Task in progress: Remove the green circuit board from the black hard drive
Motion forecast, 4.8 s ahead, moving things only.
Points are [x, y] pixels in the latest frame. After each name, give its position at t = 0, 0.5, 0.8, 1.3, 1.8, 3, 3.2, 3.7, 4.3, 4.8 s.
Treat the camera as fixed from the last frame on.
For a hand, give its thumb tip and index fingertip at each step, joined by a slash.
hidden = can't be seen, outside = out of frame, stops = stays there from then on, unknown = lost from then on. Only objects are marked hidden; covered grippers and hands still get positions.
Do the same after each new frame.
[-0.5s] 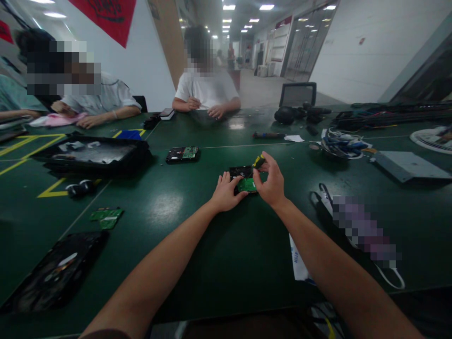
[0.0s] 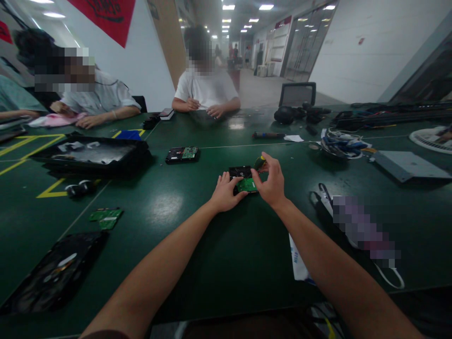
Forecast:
yellow and black screwdriver: [259, 163] [263, 162] [286, 169] [279, 197] [278, 199] [276, 203] stops
left hand: [246, 192]/[242, 178] [246, 193]/[242, 177] [247, 192]/[242, 177] [248, 192]/[243, 177] [248, 193]/[243, 177] [248, 192]/[243, 178] [248, 192]/[243, 177] [243, 184]/[240, 174] [228, 171]/[230, 181] [247, 188]/[245, 174]
right hand: [255, 171]/[262, 152] [258, 170]/[268, 151] [281, 163]/[287, 156] [265, 173]/[263, 171] [262, 174]/[261, 175] [256, 177]/[255, 177] stops

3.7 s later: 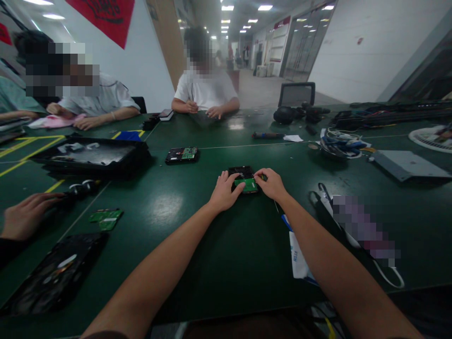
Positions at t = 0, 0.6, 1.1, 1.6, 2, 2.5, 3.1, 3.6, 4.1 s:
yellow and black screwdriver: [276, 202] [277, 203] [277, 204] [272, 203] [274, 171] [268, 162] [272, 154] [265, 152] [268, 160]
left hand: [243, 184]/[240, 175] [228, 171]/[230, 181] [247, 188]/[244, 174] [248, 191]/[242, 175] [249, 193]/[241, 176] [249, 194]/[242, 177] stops
right hand: [256, 176]/[255, 176] [256, 179]/[253, 176] [255, 179]/[252, 176] [254, 178]/[252, 174] [271, 168]/[274, 155] [262, 166]/[268, 150] [266, 159]/[277, 141] [258, 159]/[270, 141] [263, 167]/[277, 148]

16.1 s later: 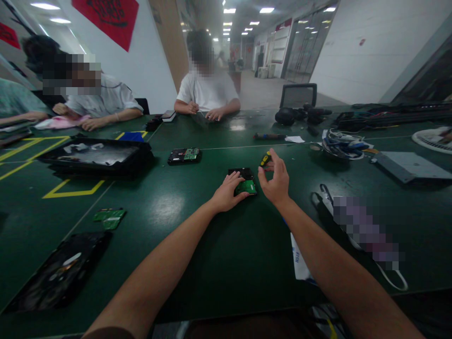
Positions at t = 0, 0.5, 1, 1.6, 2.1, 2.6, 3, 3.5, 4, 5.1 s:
right hand: [262, 168]/[272, 149] [262, 168]/[271, 149] [262, 168]/[271, 149] [261, 168]/[271, 149] [262, 169]/[271, 149] [260, 169]/[270, 149] [260, 168]/[269, 149] [262, 168]/[269, 149] [270, 159]/[266, 153] [258, 155]/[259, 157]

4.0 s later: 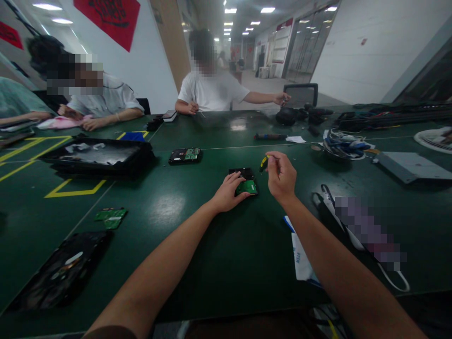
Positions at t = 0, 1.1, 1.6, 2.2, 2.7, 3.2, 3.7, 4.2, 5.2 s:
right hand: [271, 159]/[266, 153] [259, 155]/[259, 158] [261, 151]/[255, 150] [260, 149]/[255, 153] [258, 150]/[257, 154] [259, 148]/[256, 150] [258, 151]/[258, 151] [260, 148]/[256, 152] [258, 151]/[257, 154]

